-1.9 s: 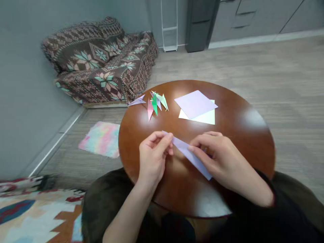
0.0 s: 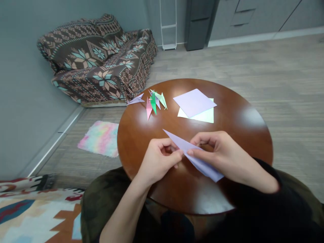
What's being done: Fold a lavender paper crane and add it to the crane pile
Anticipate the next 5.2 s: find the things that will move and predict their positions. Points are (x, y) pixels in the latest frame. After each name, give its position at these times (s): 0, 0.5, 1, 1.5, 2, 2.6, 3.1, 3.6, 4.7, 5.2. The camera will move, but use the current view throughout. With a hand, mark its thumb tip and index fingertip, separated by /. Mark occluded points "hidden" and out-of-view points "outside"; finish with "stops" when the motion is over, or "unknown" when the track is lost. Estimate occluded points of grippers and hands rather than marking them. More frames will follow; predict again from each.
creased lavender origami paper: (192, 155) (195, 162) (193, 161) (194, 156) (194, 161) (191, 145) (184, 147) (181, 144) (182, 137) (182, 135)
left hand: (189, 153)/(182, 156) (178, 149)/(174, 151) (156, 133)/(158, 136) (189, 158)/(185, 157) (177, 151)/(174, 152) (186, 142)/(186, 147) (173, 134)/(173, 137) (179, 142)/(178, 130) (167, 137)/(166, 133) (163, 130)/(167, 132)
right hand: (189, 152)/(190, 157) (190, 160)/(192, 164) (191, 160)/(194, 163) (190, 152)/(192, 158) (191, 157)/(194, 164) (190, 143)/(190, 147) (185, 146)/(172, 144) (187, 144)/(181, 131) (203, 125)/(200, 135) (204, 123)/(196, 124)

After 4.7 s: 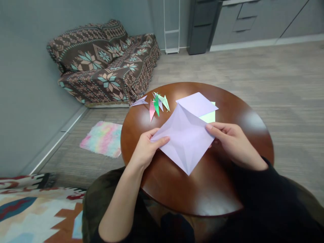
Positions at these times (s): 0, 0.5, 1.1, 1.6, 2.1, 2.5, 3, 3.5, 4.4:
creased lavender origami paper: (184, 138) (184, 136) (184, 136) (180, 135) (179, 140) (188, 142) (184, 140) (177, 138) (173, 134)
left hand: (170, 138)/(169, 134) (166, 131)/(170, 134) (176, 140)/(169, 133) (169, 137)/(164, 130) (171, 139)/(167, 132) (181, 157)/(178, 126) (179, 146)/(172, 123) (181, 146)/(169, 122) (179, 141)/(169, 124)
right hand: (205, 127)/(202, 137) (206, 126)/(198, 126) (199, 132)/(199, 128) (197, 135)/(198, 128) (194, 165)/(185, 131) (195, 144)/(198, 130) (193, 143)/(194, 129) (197, 140)/(189, 122) (189, 149)/(191, 120)

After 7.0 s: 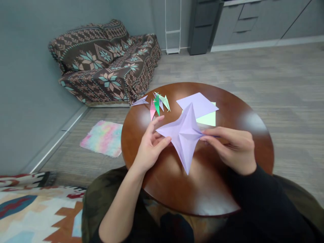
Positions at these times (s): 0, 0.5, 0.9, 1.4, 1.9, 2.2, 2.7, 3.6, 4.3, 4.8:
creased lavender origami paper: (184, 135) (184, 132) (182, 130) (185, 137) (184, 135) (182, 133) (185, 143) (181, 133) (186, 136) (184, 139)
left hand: (172, 138)/(164, 117) (164, 134)/(164, 122) (157, 131)/(159, 122) (165, 142)/(163, 130) (163, 136)/(167, 132) (153, 129)/(157, 127) (164, 148)/(179, 145) (172, 146)/(175, 138) (175, 154)/(173, 147) (174, 137)/(162, 143)
right hand: (202, 138)/(201, 137) (207, 132)/(204, 129) (208, 131)/(205, 128) (207, 132)/(206, 133) (203, 134)/(199, 134) (205, 133)/(201, 133) (202, 138)/(201, 143) (207, 127)/(208, 112) (208, 136)/(201, 121) (198, 133)/(200, 126)

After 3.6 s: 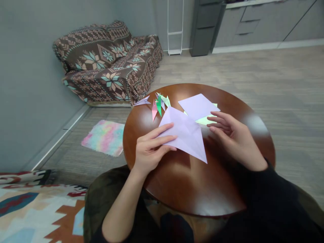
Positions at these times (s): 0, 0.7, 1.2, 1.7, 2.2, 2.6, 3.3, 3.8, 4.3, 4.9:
creased lavender origami paper: (183, 133) (189, 136) (187, 140) (184, 139) (181, 145) (182, 144) (183, 140) (185, 148) (186, 150) (181, 154)
left hand: (175, 146)/(177, 138) (178, 154)/(175, 147) (176, 137)/(164, 143) (175, 139)/(168, 123) (174, 141)/(174, 134) (176, 157)/(178, 132) (169, 142)/(167, 138) (183, 151)/(184, 142) (184, 149)/(187, 143) (186, 148)/(187, 139)
right hand: (209, 128)/(210, 113) (211, 136)/(203, 122) (200, 134)/(202, 126) (199, 136)/(201, 131) (188, 153)/(187, 140) (193, 145)/(191, 139) (195, 142)/(194, 138) (190, 149)/(188, 144) (190, 148)/(186, 144) (191, 146)/(190, 146)

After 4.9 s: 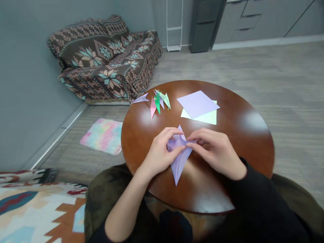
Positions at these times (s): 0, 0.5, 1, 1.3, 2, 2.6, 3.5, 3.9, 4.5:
creased lavender origami paper: (179, 152) (182, 147) (176, 142) (177, 143) (178, 145) (175, 139) (182, 139) (184, 139) (186, 141)
left hand: (184, 146)/(185, 137) (178, 143)/(170, 116) (181, 138)/(172, 120) (181, 139)/(171, 120) (182, 140)/(173, 121) (182, 142)/(164, 115) (177, 142)/(176, 135) (171, 142)/(174, 132) (180, 145)/(177, 140)
right hand: (189, 144)/(188, 143) (195, 137)/(193, 138) (196, 139)/(194, 129) (194, 146)/(192, 137) (198, 139)/(197, 140) (200, 137)/(199, 134) (198, 139)/(199, 134) (199, 141)/(201, 137) (197, 144)/(198, 139)

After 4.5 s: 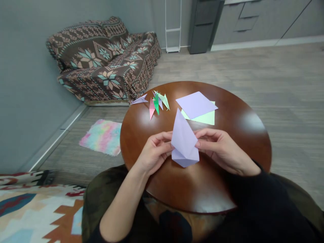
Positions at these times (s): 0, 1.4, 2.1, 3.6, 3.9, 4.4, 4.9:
creased lavender origami paper: (184, 142) (181, 156) (189, 159) (188, 162) (187, 162) (186, 154) (194, 138)
left hand: (178, 145)/(175, 141) (185, 141)/(183, 139) (194, 146)/(190, 143) (192, 150)/(190, 149) (195, 149)/(190, 148) (194, 147)/(191, 148) (190, 153)/(183, 115)
right hand: (194, 145)/(195, 140) (188, 144)/(189, 145) (186, 147)/(189, 148) (182, 150)/(186, 158) (184, 148)/(186, 157) (181, 152)/(183, 159) (190, 141)/(190, 142)

